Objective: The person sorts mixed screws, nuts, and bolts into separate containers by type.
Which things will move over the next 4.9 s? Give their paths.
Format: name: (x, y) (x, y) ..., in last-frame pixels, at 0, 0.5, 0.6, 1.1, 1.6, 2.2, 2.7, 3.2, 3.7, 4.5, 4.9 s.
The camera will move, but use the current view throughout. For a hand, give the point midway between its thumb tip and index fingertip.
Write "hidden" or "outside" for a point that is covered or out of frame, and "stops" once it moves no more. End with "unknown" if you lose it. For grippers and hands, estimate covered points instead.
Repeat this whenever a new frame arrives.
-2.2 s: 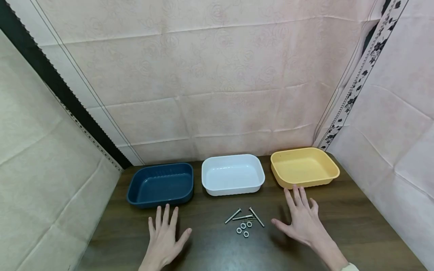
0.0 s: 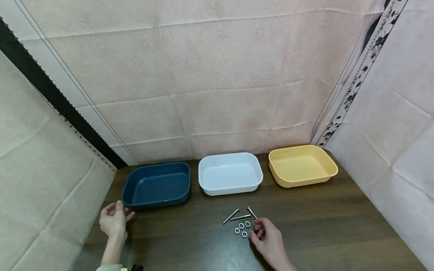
silver hex nut: (244, 234) (244, 234) (244, 234) (244, 234) (244, 234) (245, 235) (245, 235) (243, 228) (227, 211) (195, 195) (182, 187)
right hand: (250, 228) (248, 230) (247, 230) (245, 233) (243, 234) (242, 235) (243, 236) (241, 228) (228, 211) (195, 194) (181, 188)

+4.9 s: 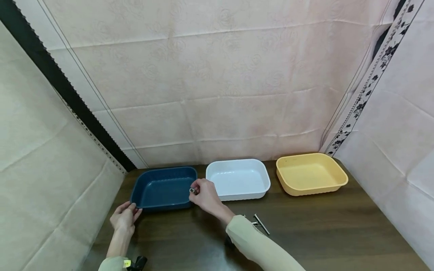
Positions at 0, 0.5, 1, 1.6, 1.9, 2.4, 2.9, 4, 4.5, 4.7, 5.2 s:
silver hex nut: (192, 190) (184, 186) (183, 188) (183, 189) (166, 198) stops
right hand: (189, 191) (181, 187) (179, 189) (180, 190) (181, 189) (187, 185) (205, 184) (241, 206) (251, 220) (254, 224) (254, 229)

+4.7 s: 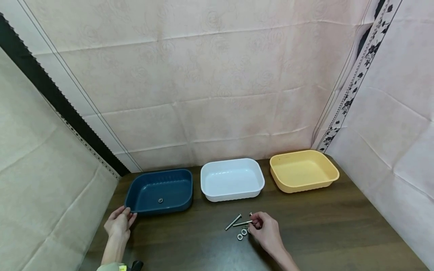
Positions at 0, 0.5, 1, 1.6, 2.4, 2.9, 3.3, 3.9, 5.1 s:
silver hex nut: (248, 230) (248, 230) (248, 230) (248, 230) (250, 232) (245, 225) (234, 217) (214, 209) (180, 195)
right hand: (249, 222) (250, 228) (250, 229) (248, 231) (248, 232) (243, 226) (232, 218) (212, 209) (177, 195)

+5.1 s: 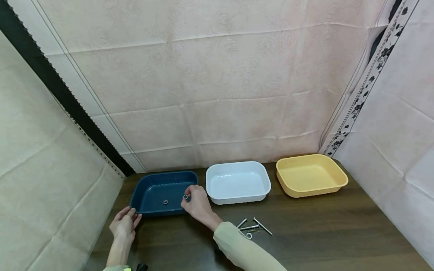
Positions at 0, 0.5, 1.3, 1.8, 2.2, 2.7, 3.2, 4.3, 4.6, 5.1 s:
right hand: (182, 197) (181, 196) (180, 196) (184, 193) (190, 196) (207, 205) (227, 214) (250, 232) (250, 234) (248, 237)

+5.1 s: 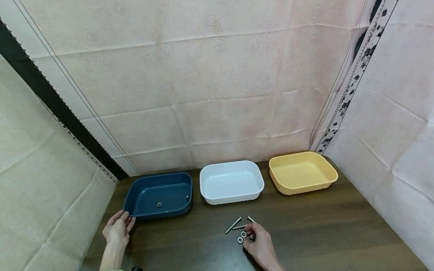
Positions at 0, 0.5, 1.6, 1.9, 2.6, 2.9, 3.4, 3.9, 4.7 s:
silver hex nut: (243, 234) (243, 235) (242, 227) (237, 222) (208, 207) (195, 203) (186, 195) (183, 195) (181, 197)
right hand: (243, 235) (240, 235) (241, 228) (235, 223) (205, 209) (192, 204) (182, 195) (180, 196) (178, 196)

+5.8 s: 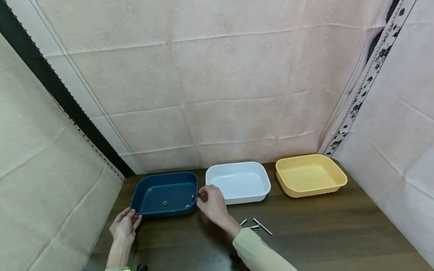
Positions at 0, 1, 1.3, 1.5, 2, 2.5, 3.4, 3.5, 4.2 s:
right hand: (196, 196) (231, 224) (237, 229) (240, 231) (243, 236) (242, 238) (240, 242) (241, 243) (239, 238)

